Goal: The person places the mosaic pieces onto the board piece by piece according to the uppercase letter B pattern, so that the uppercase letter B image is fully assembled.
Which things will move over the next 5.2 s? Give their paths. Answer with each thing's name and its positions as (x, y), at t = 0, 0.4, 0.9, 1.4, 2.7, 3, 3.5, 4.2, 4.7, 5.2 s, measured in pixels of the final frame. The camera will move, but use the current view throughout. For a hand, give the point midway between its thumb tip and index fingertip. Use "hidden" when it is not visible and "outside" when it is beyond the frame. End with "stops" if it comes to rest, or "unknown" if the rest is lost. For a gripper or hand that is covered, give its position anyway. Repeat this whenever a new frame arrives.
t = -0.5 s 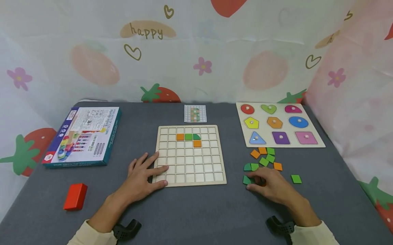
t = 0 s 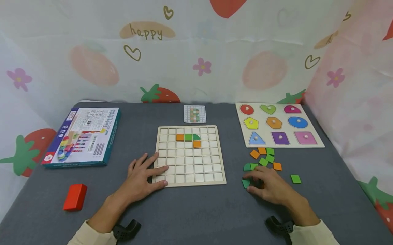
dark green quarter-circle tile: (246, 184) (245, 179) (234, 160) (214, 148) (197, 152) stops
right hand: (239, 180) (237, 176) (226, 160) (208, 148) (192, 150) (193, 150) (196, 147) (236, 141) (248, 154) (246, 164)

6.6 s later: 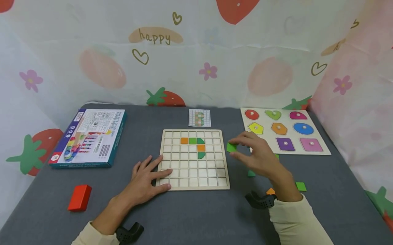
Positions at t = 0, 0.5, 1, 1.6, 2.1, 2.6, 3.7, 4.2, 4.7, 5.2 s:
light green square tile: (232, 147) (203, 146) (193, 153) stops
right hand: (225, 148) (198, 146) (190, 151) (189, 153) (190, 152) (202, 145) (255, 148) (265, 155) (267, 161) (270, 157)

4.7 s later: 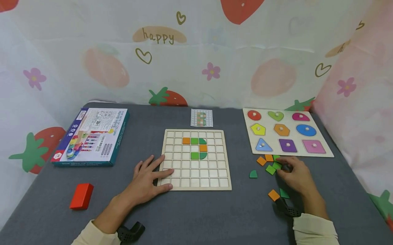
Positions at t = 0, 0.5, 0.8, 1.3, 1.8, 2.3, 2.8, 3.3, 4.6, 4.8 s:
light green square tile: (277, 166) (279, 160) (277, 154) (255, 142) (224, 138) (198, 140) (187, 146) stops
right hand: (269, 162) (272, 158) (269, 153) (248, 143) (220, 138) (195, 141) (185, 144) (184, 146) (242, 145) (258, 152)

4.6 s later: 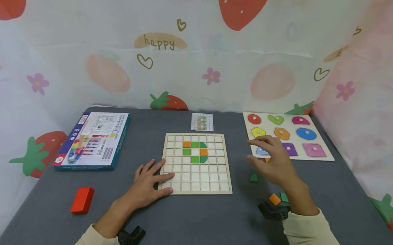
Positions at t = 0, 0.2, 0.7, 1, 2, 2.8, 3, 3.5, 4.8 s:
orange square tile: (286, 178) (286, 178) (286, 178) (286, 177) (248, 153) (199, 151) (193, 153) (187, 158) (186, 159)
right hand: (242, 149) (258, 155) (273, 170) (274, 172) (241, 153) (195, 150) (189, 152) (184, 155) (214, 148)

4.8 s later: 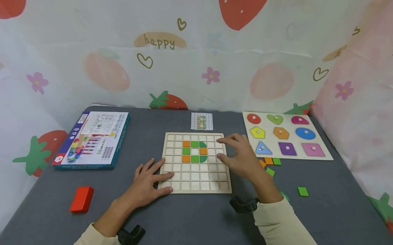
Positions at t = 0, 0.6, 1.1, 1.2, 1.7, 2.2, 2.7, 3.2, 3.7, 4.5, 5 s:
light green square tile: (271, 172) (271, 172) (271, 172) (271, 172) (270, 171) (256, 157) (218, 155) (193, 160) (186, 165) stops
right hand: (214, 147) (257, 155) (261, 166) (261, 168) (262, 169) (248, 157) (215, 154) (190, 158) (185, 162) (184, 163) (192, 157)

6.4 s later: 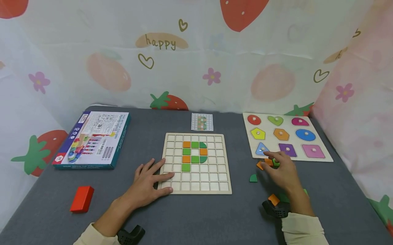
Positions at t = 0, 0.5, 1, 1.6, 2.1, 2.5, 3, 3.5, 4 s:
orange square tile: (260, 165) (261, 165) (261, 166) (252, 156) (222, 156) (204, 160) (196, 166) stops
right hand: (255, 155) (253, 160) (253, 163) (245, 154) (217, 155) (201, 158) (193, 163) (192, 164) (209, 159)

